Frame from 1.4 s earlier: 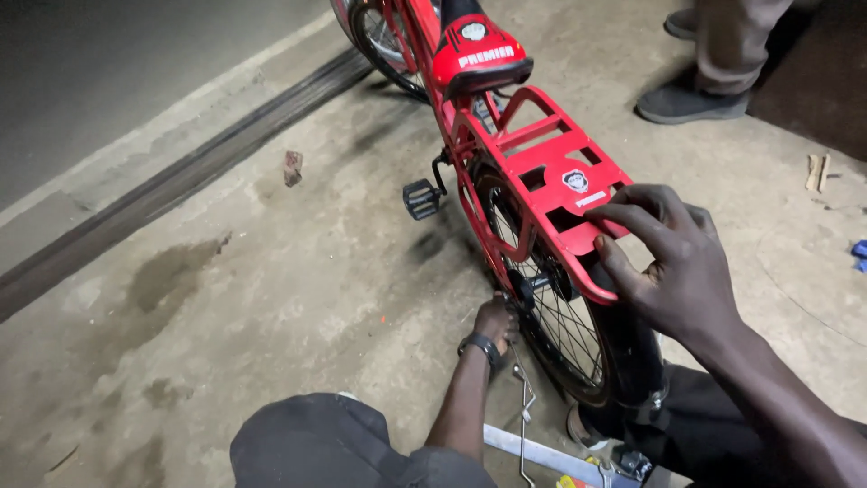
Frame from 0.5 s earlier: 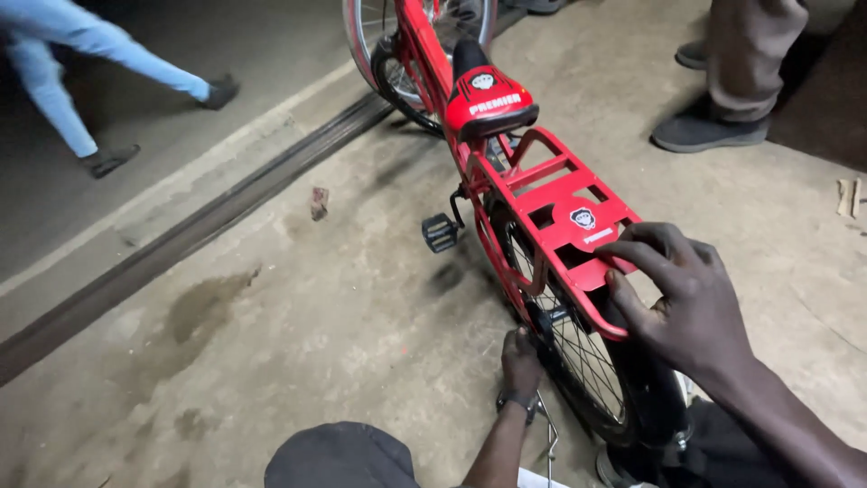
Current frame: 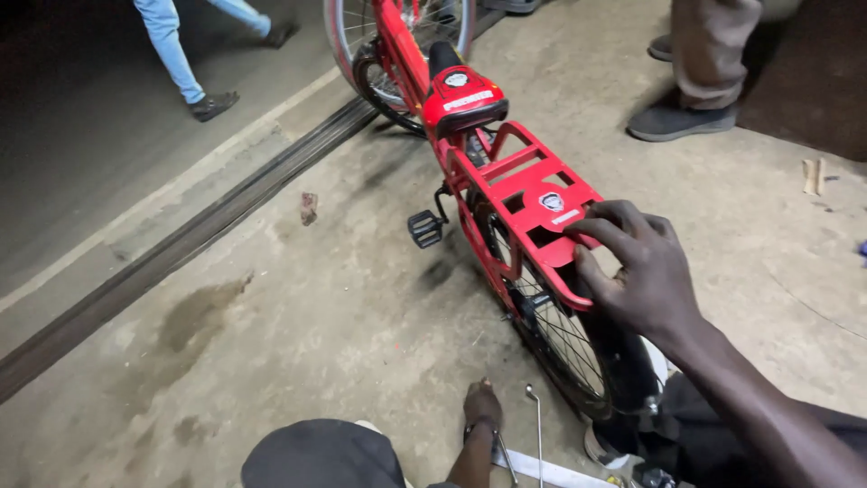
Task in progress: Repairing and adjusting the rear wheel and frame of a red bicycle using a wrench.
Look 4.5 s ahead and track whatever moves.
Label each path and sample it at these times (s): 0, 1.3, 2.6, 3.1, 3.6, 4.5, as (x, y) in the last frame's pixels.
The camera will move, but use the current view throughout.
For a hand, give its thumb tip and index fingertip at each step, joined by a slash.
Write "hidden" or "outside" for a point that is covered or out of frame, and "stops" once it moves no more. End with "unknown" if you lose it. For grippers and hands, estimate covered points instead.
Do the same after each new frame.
red bicycle with rear rack: (481, 190) (429, 195) (402, 232) (412, 196) (381, 195) (377, 223)
L-shaped metal socket wrench: (503, 450) (491, 475) stops
left hand: (485, 375)/(480, 381) (416, 226)/(425, 229) (393, 261)/(390, 253) (398, 240)/(404, 241) (367, 233)/(381, 220) (329, 251)/(341, 248)
right hand: (577, 248)/(570, 231) (505, 300)/(493, 310) (491, 460)/(525, 463) (522, 376)/(524, 388) (499, 378)/(497, 388) (477, 376)/(476, 377)

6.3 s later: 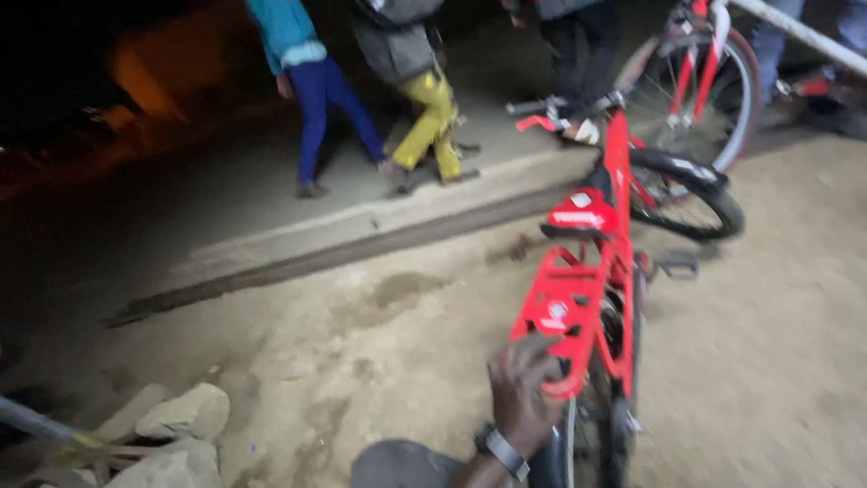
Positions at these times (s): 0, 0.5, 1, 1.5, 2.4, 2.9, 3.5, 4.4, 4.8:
red bicycle with rear rack: (603, 258) (611, 245) (605, 256) (598, 256) (600, 267) (603, 270) (607, 280) (616, 262) (609, 267)
left hand: (564, 380)/(558, 382) (553, 328)/(536, 335) (571, 341)/(564, 347) (552, 349)/(552, 351) (550, 362)/(556, 368) (562, 368)/(566, 378) (559, 395)/(575, 397) (565, 379)/(590, 371) (564, 382)/(585, 380)
right hand: (585, 454)/(584, 449) outside (675, 479)/(683, 467) (689, 440)/(658, 421) (663, 442)/(637, 425) (656, 446)/(632, 432) (650, 448)/(626, 440) outside/(662, 481) (654, 479)/(641, 436)

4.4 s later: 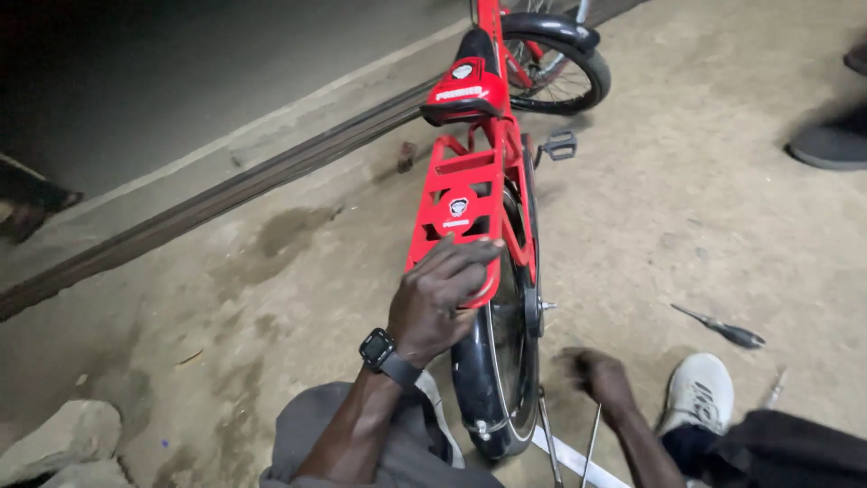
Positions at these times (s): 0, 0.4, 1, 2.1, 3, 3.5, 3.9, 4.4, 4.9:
red bicycle with rear rack: (488, 163) (487, 169) (487, 170) (485, 186) (530, 186) (529, 201) (592, 212) (630, 198) (651, 218)
left hand: (458, 304)/(479, 290) (456, 308)/(476, 302) (461, 312)/(475, 306) (448, 324)/(461, 323) (581, 340)/(602, 327) (634, 378)/(633, 364) (539, 315)/(529, 313) (555, 351)/(559, 358) (563, 358)/(572, 356)
right hand: (581, 358)/(561, 354) (555, 356)/(540, 322) (557, 352)/(539, 326) (540, 354)/(526, 331) (631, 226)/(598, 220) (631, 264)/(633, 225) (701, 287)/(706, 256) (778, 313)/(773, 290) (814, 330)/(807, 315)

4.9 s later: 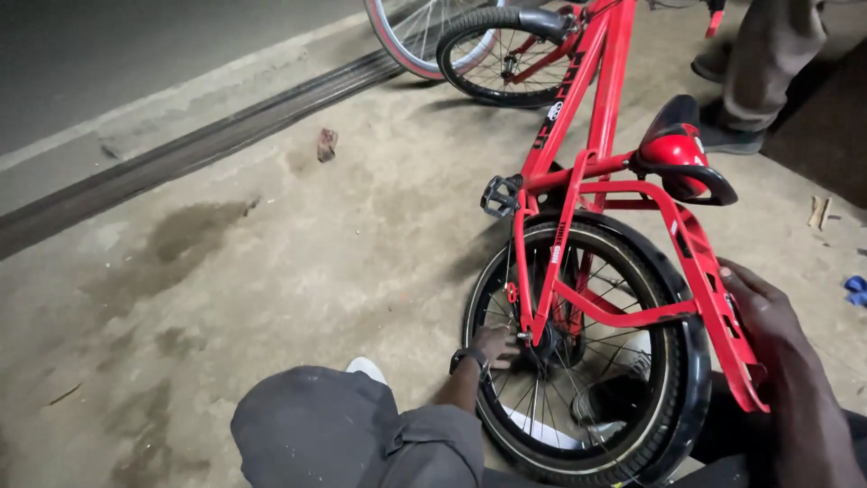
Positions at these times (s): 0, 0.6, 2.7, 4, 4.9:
red bicycle with rear rack: (580, 190) (593, 190) (596, 170) (544, 192) (555, 213)
left hand: (505, 328)/(513, 326) (508, 331)/(516, 326) (498, 310)/(513, 314) (461, 330)/(471, 323) (453, 332)/(459, 323)
right hand: (719, 271)/(712, 259) (726, 280)/(712, 280) (715, 271)/(705, 276) (656, 268)/(656, 270) (643, 306)/(630, 308)

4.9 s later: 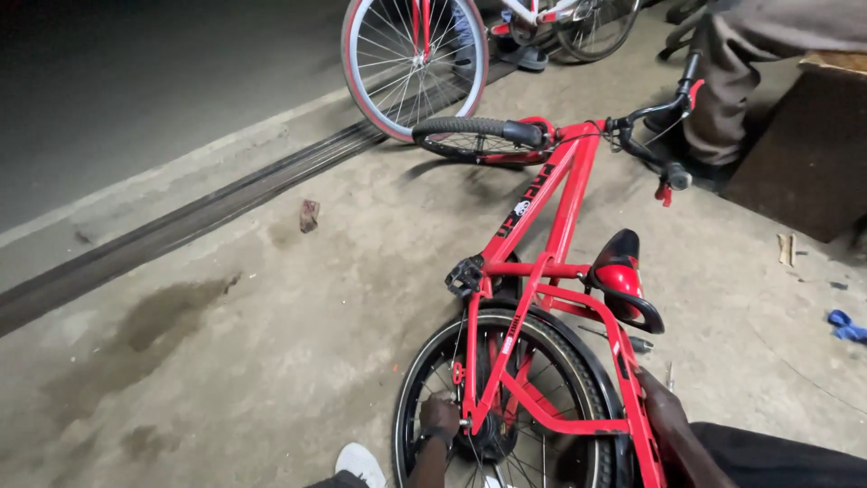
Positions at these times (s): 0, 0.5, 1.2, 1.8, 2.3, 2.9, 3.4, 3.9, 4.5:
red bicycle with rear rack: (539, 274) (545, 285) (547, 283) (540, 289) (543, 288) (539, 290) (535, 289) (540, 290) (546, 293)
left hand: (448, 405)/(454, 393) (449, 406)/(442, 406) (442, 405)/(443, 408) (450, 408)/(448, 405) (455, 410)/(452, 414) (442, 415)/(442, 412) (439, 407)/(437, 400) (455, 409)/(452, 408) (455, 405)/(456, 404)
right hand: (639, 366)/(627, 368) (631, 384)/(627, 404) (641, 337)/(637, 333) (458, 376)/(449, 368) (449, 375)/(446, 376) (447, 425)/(440, 406) (442, 420)/(438, 409) (454, 426)/(453, 424) (453, 421)/(452, 420)

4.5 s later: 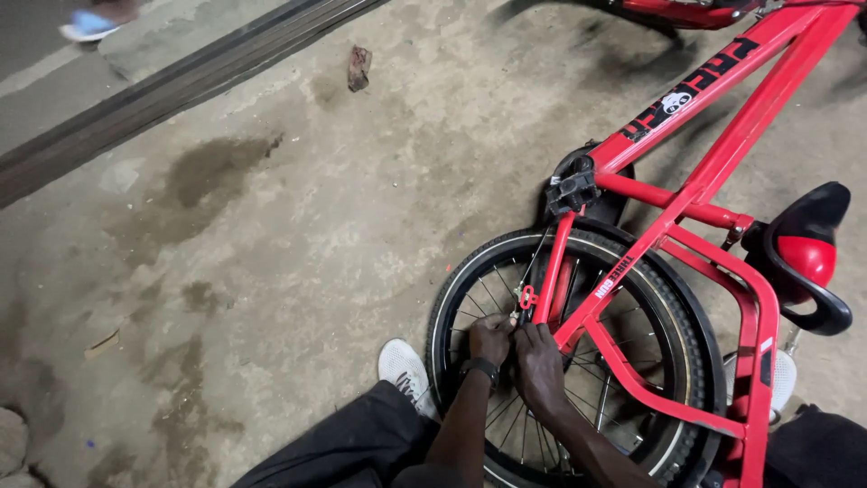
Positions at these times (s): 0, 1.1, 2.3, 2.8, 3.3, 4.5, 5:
left hand: (515, 320)/(515, 319) (505, 313)/(508, 311) (508, 317)/(513, 311) (506, 318)/(507, 311) (505, 320)/(509, 311) (497, 326)/(505, 311) (500, 318)/(501, 308)
right hand: (515, 347)/(514, 347) (510, 331)/(510, 333) (506, 318)/(501, 300) (506, 308)/(506, 302) stops

